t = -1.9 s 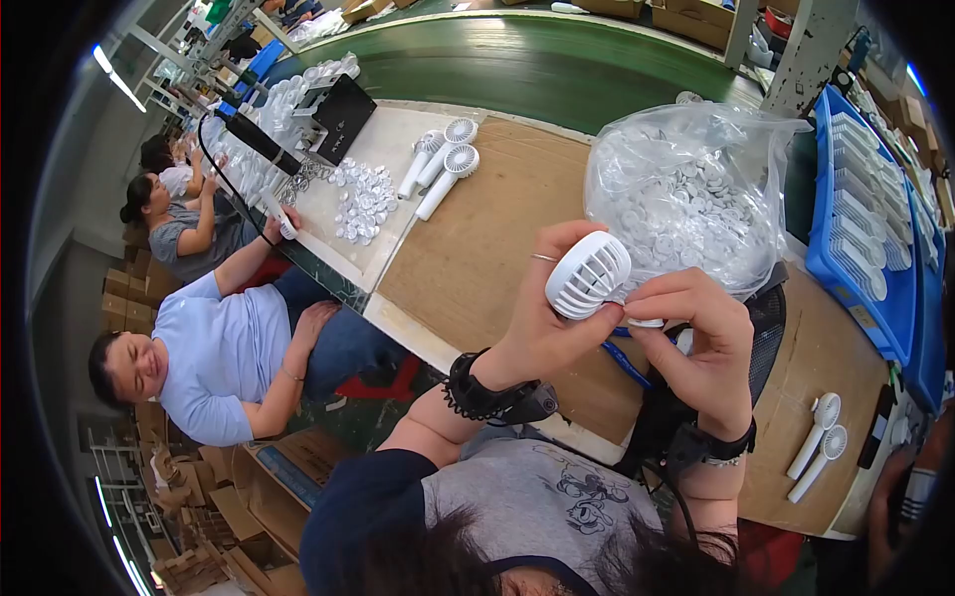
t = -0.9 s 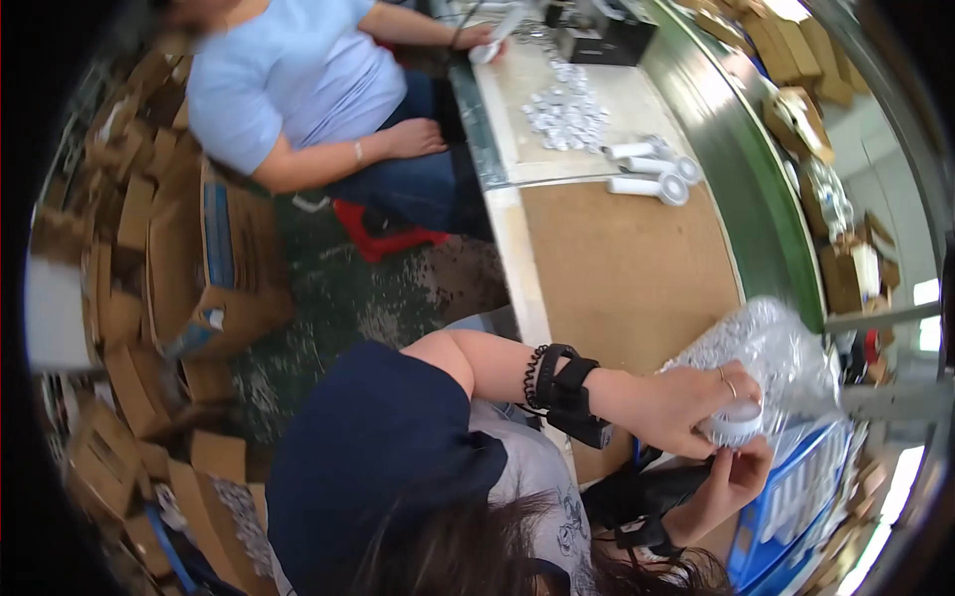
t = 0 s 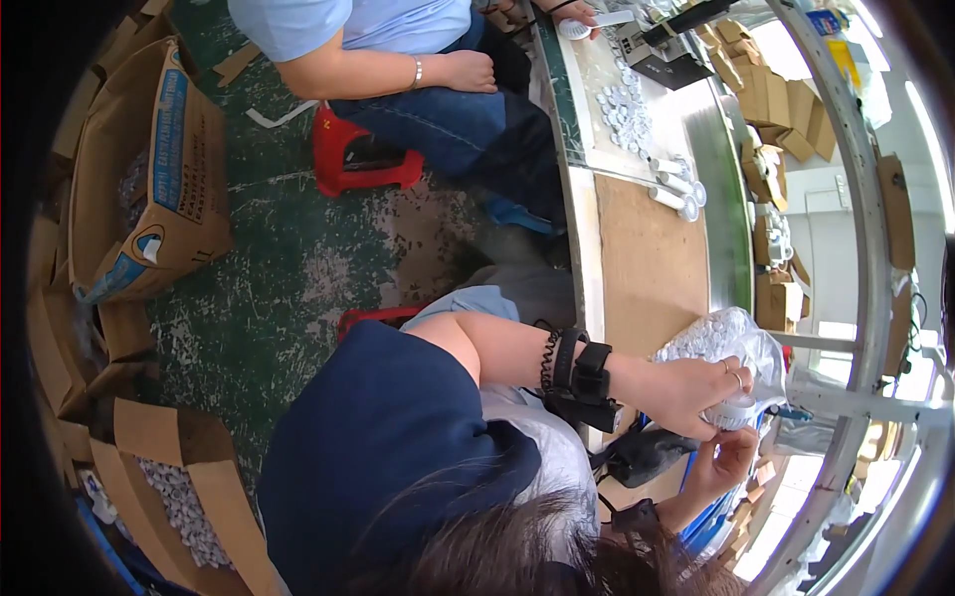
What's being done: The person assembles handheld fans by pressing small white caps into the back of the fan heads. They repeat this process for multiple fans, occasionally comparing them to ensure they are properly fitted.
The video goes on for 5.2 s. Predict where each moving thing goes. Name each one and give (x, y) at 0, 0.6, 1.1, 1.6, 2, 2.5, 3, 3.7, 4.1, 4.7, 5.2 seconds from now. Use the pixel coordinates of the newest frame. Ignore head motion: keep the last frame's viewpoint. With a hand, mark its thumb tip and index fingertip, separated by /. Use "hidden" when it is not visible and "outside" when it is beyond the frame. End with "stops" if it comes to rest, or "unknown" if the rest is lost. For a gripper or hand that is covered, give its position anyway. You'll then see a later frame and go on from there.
white handheld fan: (731, 413) (724, 426) (720, 413) (727, 408) (727, 406) (722, 402) (713, 401) (699, 385) (696, 384) (687, 379) (692, 388)
small white round cap: hidden hidden (726, 454) (727, 450) (720, 445) (713, 441) (710, 445) (707, 423) (704, 421) (698, 405) (698, 410)
left hand: (712, 437)/(742, 392) (702, 448)/(744, 407) (705, 440)/(743, 402) (714, 436)/(746, 400) (717, 435)/(743, 399) (709, 429)/(740, 397) (704, 431)/(727, 394) (695, 402)/(717, 348) (692, 399)/(716, 347) (695, 378)/(705, 344) (697, 394)/(703, 365)
right hand: (716, 431)/(724, 441) (710, 451)/(727, 453) (714, 452)/(745, 445) (715, 446)/(738, 447) (707, 440)/(728, 448) (701, 435)/(720, 443) (697, 440)/(719, 450) (696, 423)/(719, 427) (694, 421)/(711, 427) (680, 405)/(708, 409) (684, 413)/(711, 413)

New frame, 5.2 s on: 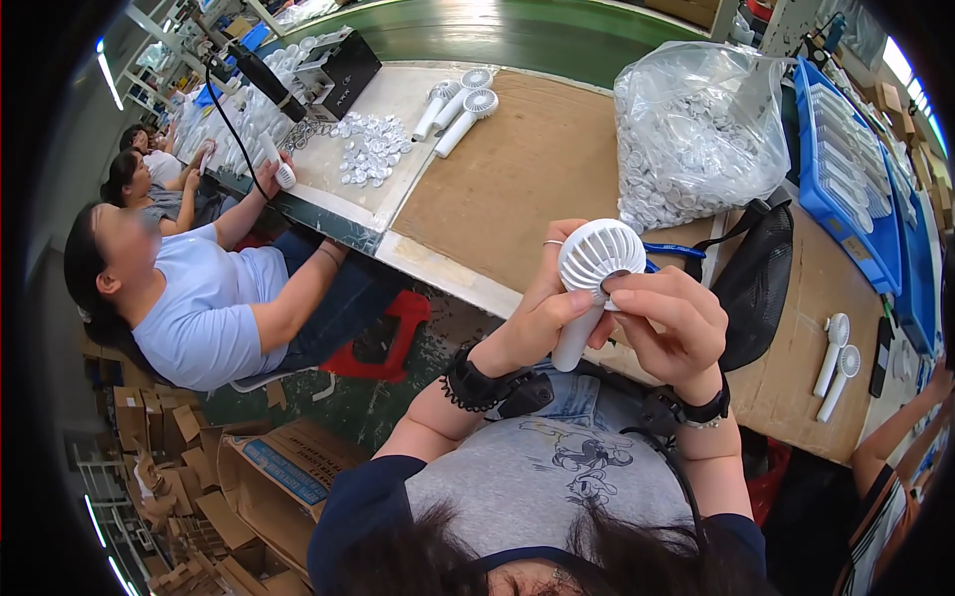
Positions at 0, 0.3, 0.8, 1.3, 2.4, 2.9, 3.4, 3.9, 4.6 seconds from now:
white handheld fan: (595, 279) (600, 278) (599, 274) (600, 276) (630, 259) (637, 251) (631, 313) (630, 354) (617, 281)
small white round cap: (613, 304) (617, 298) (614, 284) (618, 301) hidden hidden (633, 346) (627, 391) hidden
left hand: (588, 292)/(594, 227) (592, 296)/(597, 225) (609, 298)/(599, 231) (609, 313)/(593, 233) (638, 301)/(635, 248) (640, 292)/(635, 242) (625, 358)/(621, 281) (611, 406)/(613, 314) (613, 305)/(610, 261)
right hand: (615, 316)/(620, 297) (628, 305)/(623, 289) (621, 296)/(625, 272) (619, 309)/(640, 290) (649, 282)/(656, 216) (661, 267)/(669, 215) (631, 355)/(664, 283) (626, 397)/(664, 335) (629, 310)/(632, 251)

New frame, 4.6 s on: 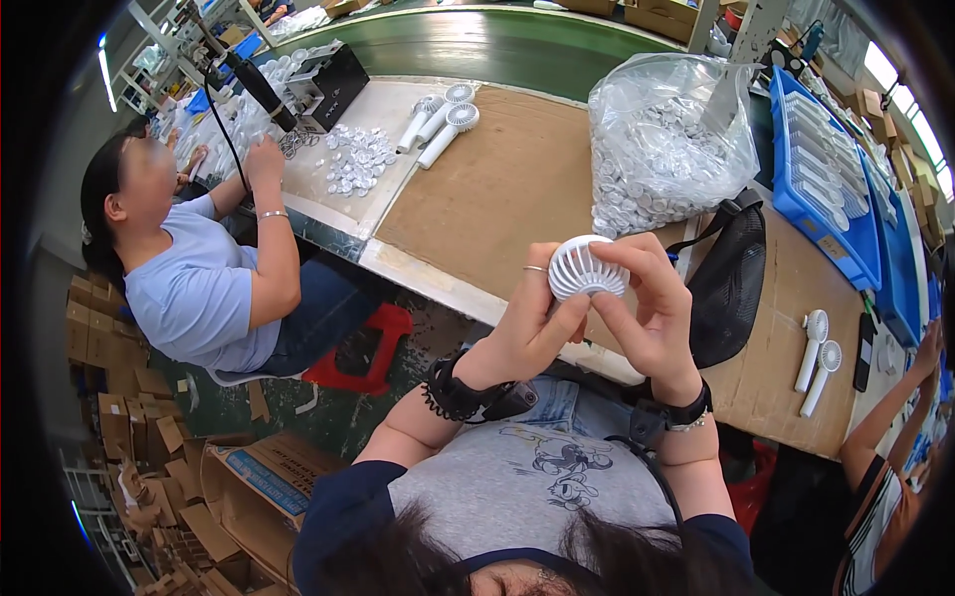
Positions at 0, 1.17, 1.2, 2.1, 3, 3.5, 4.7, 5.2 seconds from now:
white handheld fan: (586, 274) (577, 263) (577, 263) (560, 278) (533, 303) (534, 296) (536, 293) (537, 306)
small white round cap: hidden hidden hidden hidden hidden (542, 297) (544, 300) (548, 319)
left hand: (583, 297)/(580, 257) (579, 278)/(577, 244) (578, 280)/(576, 245) (566, 306)/(566, 248) (544, 331)/(545, 270) (542, 330)/(549, 265) (550, 316)/(545, 274) (548, 338)/(546, 264)
right hand: (599, 301)/(599, 244) (590, 270)/(588, 230) (590, 270)/(588, 231) (570, 291)/(566, 238) (537, 314)/(525, 252) (550, 320)/(544, 245) (545, 318)/(537, 262) (561, 328)/(544, 276)

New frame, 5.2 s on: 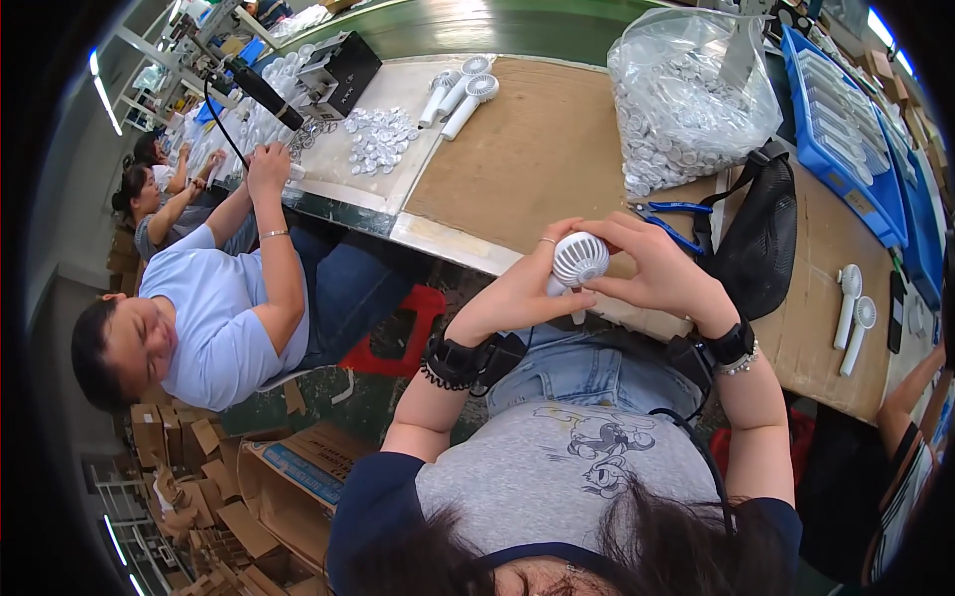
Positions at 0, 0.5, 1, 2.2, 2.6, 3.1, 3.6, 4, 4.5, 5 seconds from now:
white handheld fan: (577, 262) (576, 258) (571, 250) (614, 241) (620, 250) (624, 248) (607, 237) (619, 222) (657, 163) (745, 144)
small white round cap: (589, 276) (590, 254) (589, 229) hidden hidden hidden hidden (648, 214) (676, 144) (710, 129)
left hand: (590, 296)/(582, 221) (577, 287)/(576, 211) (588, 263)/(578, 202) (632, 271)/(594, 181) (643, 273)/(607, 192) (641, 272)/(613, 195) (630, 261)/(615, 182) (630, 228)/(633, 174) (661, 154)/(674, 151) (762, 159)/(753, 148)
right hand: (603, 284)/(582, 231) (597, 282)/(581, 227) (612, 251)/(604, 204) (643, 228)/(635, 191) (648, 241)/(646, 208) (652, 225)/(647, 200) (649, 218)/(646, 183) (683, 206)/(684, 154) (709, 154)/(696, 102) (780, 128)/(779, 98)

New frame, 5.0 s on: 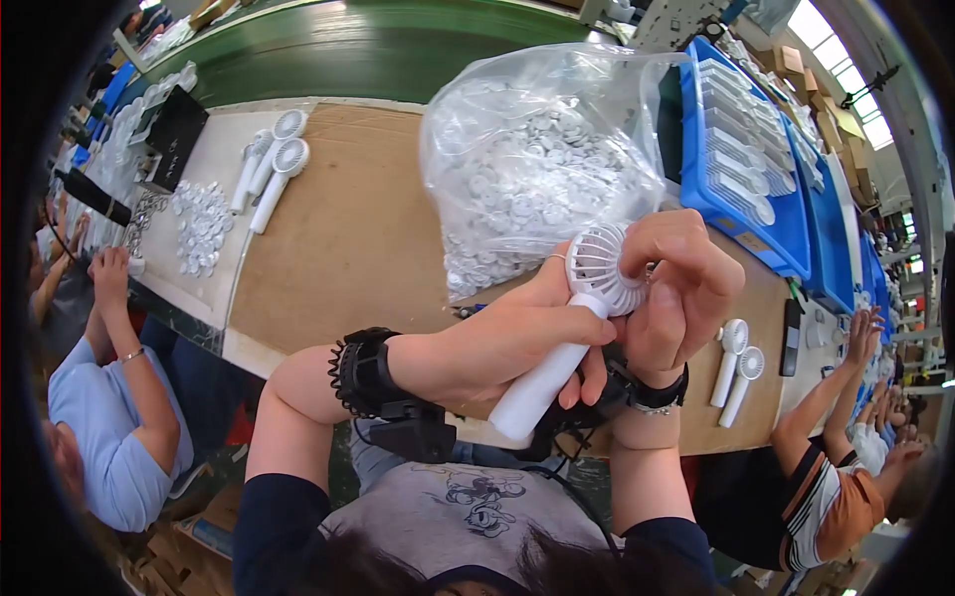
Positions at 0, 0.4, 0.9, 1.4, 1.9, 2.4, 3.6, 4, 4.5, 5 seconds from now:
white handheld fan: (591, 298) (604, 310) (601, 275) (605, 235) (614, 219) (575, 229) (556, 210) (573, 214) (588, 206) (593, 208)
small white round cap: (533, 295) (578, 270) (632, 241) (620, 253) hidden hidden hidden hidden hidden hidden
left hand: (612, 325)/(611, 267) (625, 338)/(623, 274) (601, 322)/(621, 255) (592, 291)/(614, 191) (593, 269)/(590, 192) (578, 286)/(574, 180) (573, 265)/(570, 186) (596, 277)/(573, 176) (599, 268)/(564, 161) (599, 255)/(584, 169)
right hand: (653, 286)/(664, 240) (674, 292)/(680, 253) (661, 253)/(670, 182) (602, 270)/(618, 159) (603, 248)/(624, 155) (570, 254)/(598, 181) (543, 242)/(565, 172) (562, 242)/(577, 173) (573, 230)/(594, 173) (577, 238)/(597, 161)

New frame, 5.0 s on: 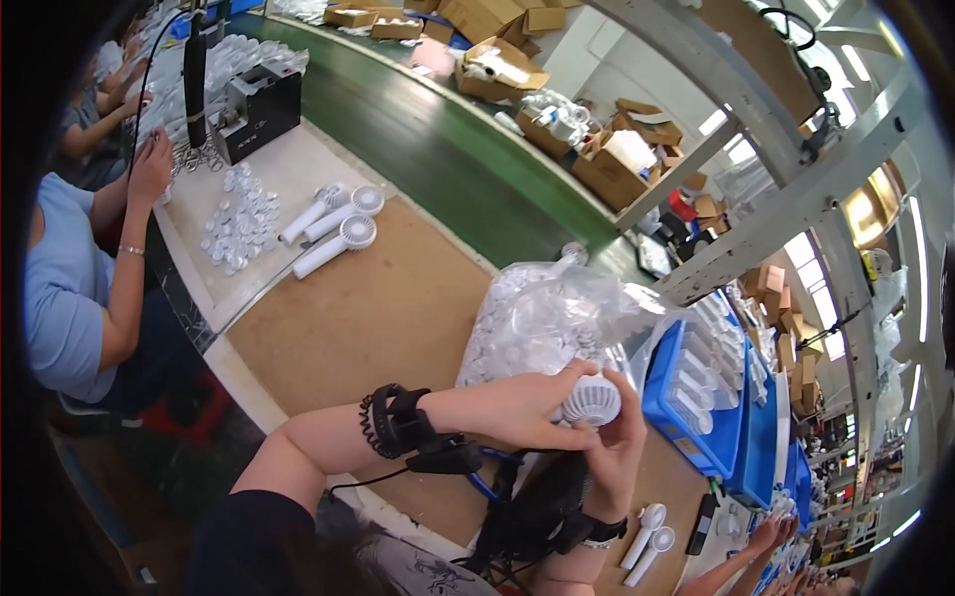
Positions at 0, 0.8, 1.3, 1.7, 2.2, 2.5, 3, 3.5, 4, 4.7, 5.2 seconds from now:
white handheld fan: (588, 402) (548, 330) (344, 272) (341, 257) (343, 274) stops
white handheld fan: (645, 532) (645, 532) (645, 532) (645, 528) (626, 490) (554, 496) (507, 435) (503, 446) (515, 444) (484, 384) (484, 387)
white handheld fan: (652, 553) (652, 553) (652, 553) (652, 553) (652, 553) (652, 553) (652, 553) (660, 540) (651, 456) (569, 400) (572, 401)
left hand: (588, 437)/(591, 373) (558, 365)/(556, 320) (334, 291)/(357, 249) (335, 256)/(357, 211) (520, 522)/(556, 475) (542, 504)/(555, 476) (513, 460)/(527, 448) (499, 475)/(514, 458) (509, 470)/(516, 469) (488, 407)/(497, 405) (488, 407)/(498, 406)
right hand: (573, 421)/(603, 371) (561, 405)/(624, 357) (627, 451)/(658, 427) (630, 547)/(653, 531) (593, 531)/(649, 507) (523, 536)/(584, 510) (616, 527)/(658, 511) (644, 545)/(672, 536) (630, 472)/(633, 439) (570, 416)/(555, 395) (571, 418)/(558, 397)

